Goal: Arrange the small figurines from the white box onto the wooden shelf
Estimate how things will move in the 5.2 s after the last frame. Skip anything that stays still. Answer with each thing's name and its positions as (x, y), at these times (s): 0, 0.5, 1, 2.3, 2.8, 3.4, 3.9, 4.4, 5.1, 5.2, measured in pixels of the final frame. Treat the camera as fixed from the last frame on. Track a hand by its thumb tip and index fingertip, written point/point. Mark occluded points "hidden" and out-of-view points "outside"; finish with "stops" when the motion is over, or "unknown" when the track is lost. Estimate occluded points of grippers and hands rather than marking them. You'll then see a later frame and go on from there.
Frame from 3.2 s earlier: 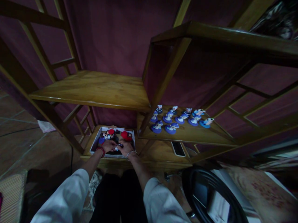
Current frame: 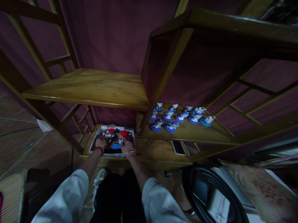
small white and purple figurine: (122, 142) (122, 142) (122, 142) (122, 142) (122, 143) (123, 143) (123, 144) (125, 148) (129, 157) (129, 159)
round purple figurine base: hidden (103, 137) (103, 138) hidden hidden (109, 141) (115, 144) (116, 149) (121, 162) (122, 164)
right hand: (122, 142)/(122, 141) (122, 142)/(122, 141) (122, 142)/(122, 140) (122, 142)/(122, 140) (122, 142)/(122, 141) (122, 142)/(121, 140) (122, 144)/(120, 141) (124, 148)/(122, 143) (129, 158)/(127, 150) (130, 160)/(127, 151)

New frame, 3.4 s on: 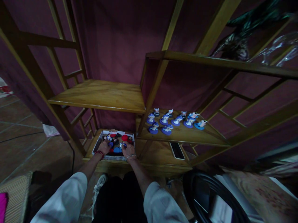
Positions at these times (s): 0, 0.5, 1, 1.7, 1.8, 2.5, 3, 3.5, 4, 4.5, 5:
small white and purple figurine: (124, 146) (124, 146) (125, 148) (130, 154) (130, 155) (134, 156) (134, 156) (134, 160) (132, 165) (130, 168) (132, 167)
round purple figurine base: (111, 144) (116, 146) (118, 149) (123, 155) (124, 156) (128, 160) (128, 163) (128, 165) (128, 170) (128, 174) (129, 174)
left hand: (111, 145)/(111, 143) (116, 148)/(118, 142) (120, 152)/(120, 145) (123, 161)/(124, 147) (123, 162)/(125, 147) (127, 167)/(129, 152) (126, 168)/(130, 155) (127, 169)/(131, 160) (126, 170)/(131, 162) (126, 173)/(130, 165) (126, 174)/(130, 167)
right hand: (123, 145)/(122, 143) (122, 146)/(121, 144) (125, 149)/(123, 144) (130, 156)/(127, 148) (130, 157)/(127, 149) (135, 160)/(133, 151) (136, 160)/(133, 151) (135, 164)/(131, 155) (134, 170)/(127, 163) (132, 173)/(124, 165) (132, 172)/(125, 162)

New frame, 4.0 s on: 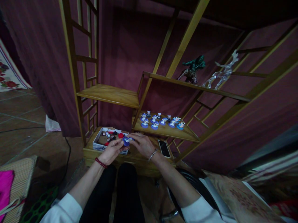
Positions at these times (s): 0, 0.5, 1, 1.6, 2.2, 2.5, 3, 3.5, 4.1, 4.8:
small white and purple figurine: (129, 139) (127, 141) (128, 141) (129, 140) (131, 140) (131, 140) (130, 142) (131, 146) (133, 142) (146, 143)
round purple figurine base: (126, 142) (126, 144) (126, 145) (126, 143) (128, 143) (128, 143) (128, 146) (130, 150) (131, 146) (144, 147)
left hand: (124, 142)/(128, 140) (124, 144)/(127, 141) (124, 144)/(127, 142) (126, 145)/(128, 142) (128, 146)/(128, 139) (128, 146)/(128, 140) (127, 147)/(129, 146) (127, 150)/(129, 149) (130, 147)/(132, 143) (142, 149)/(143, 145)
right hand: (130, 141)/(125, 137) (128, 142)/(124, 138) (128, 142)/(124, 138) (129, 144)/(128, 136) (130, 142)/(131, 138) (130, 142)/(131, 137) (131, 144)/(127, 139) (131, 148)/(125, 144) (133, 147)/(131, 137) (145, 149)/(143, 139)

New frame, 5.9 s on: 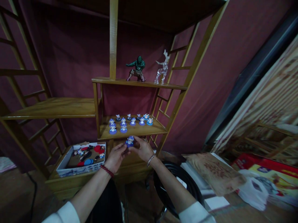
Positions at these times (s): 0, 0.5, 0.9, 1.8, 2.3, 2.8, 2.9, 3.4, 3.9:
small white and purple figurine: (130, 140) (137, 132) (137, 128) stops
round purple figurine base: (129, 144) (136, 136) (136, 131) stops
left hand: (128, 145)/(129, 144) (137, 143)/(134, 135) (136, 140)/(136, 132) (137, 139)/(137, 130) (136, 139)/(134, 130) (136, 138)/(134, 130) (136, 139)/(134, 130) (135, 141)/(134, 130) (133, 146)/(133, 134)
right hand: (129, 148)/(129, 138) (136, 139)/(137, 130) (136, 135)/(136, 126) (135, 132)/(135, 123) (135, 131)/(135, 124) (135, 132)/(135, 124) (135, 132)/(135, 124) (135, 132)/(136, 124) (138, 134)/(138, 127)

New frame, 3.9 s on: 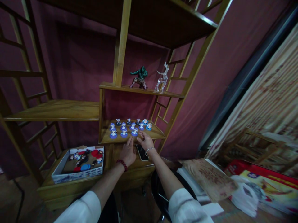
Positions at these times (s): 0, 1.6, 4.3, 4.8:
left hand: (134, 151)/(133, 139) (94, 172)/(99, 168) (79, 167)/(78, 172) (80, 167)/(80, 172)
right hand: (138, 139)/(138, 131) (99, 165)/(93, 166) (92, 163)/(91, 164) (92, 163)/(92, 163)

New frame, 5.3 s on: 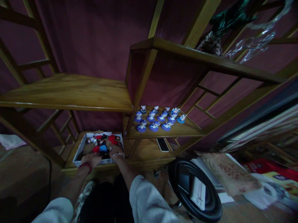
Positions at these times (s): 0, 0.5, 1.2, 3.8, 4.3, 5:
left hand: (99, 157)/(100, 159) (101, 156)/(101, 158) (100, 156)/(101, 158) (96, 147)/(95, 140) (98, 145)/(96, 138) (97, 142)/(98, 137)
right hand: (112, 151)/(111, 151) (112, 150)/(112, 149) (112, 149)/(111, 148) (109, 153)/(106, 151) (110, 155)/(106, 154) (109, 155)/(105, 154)

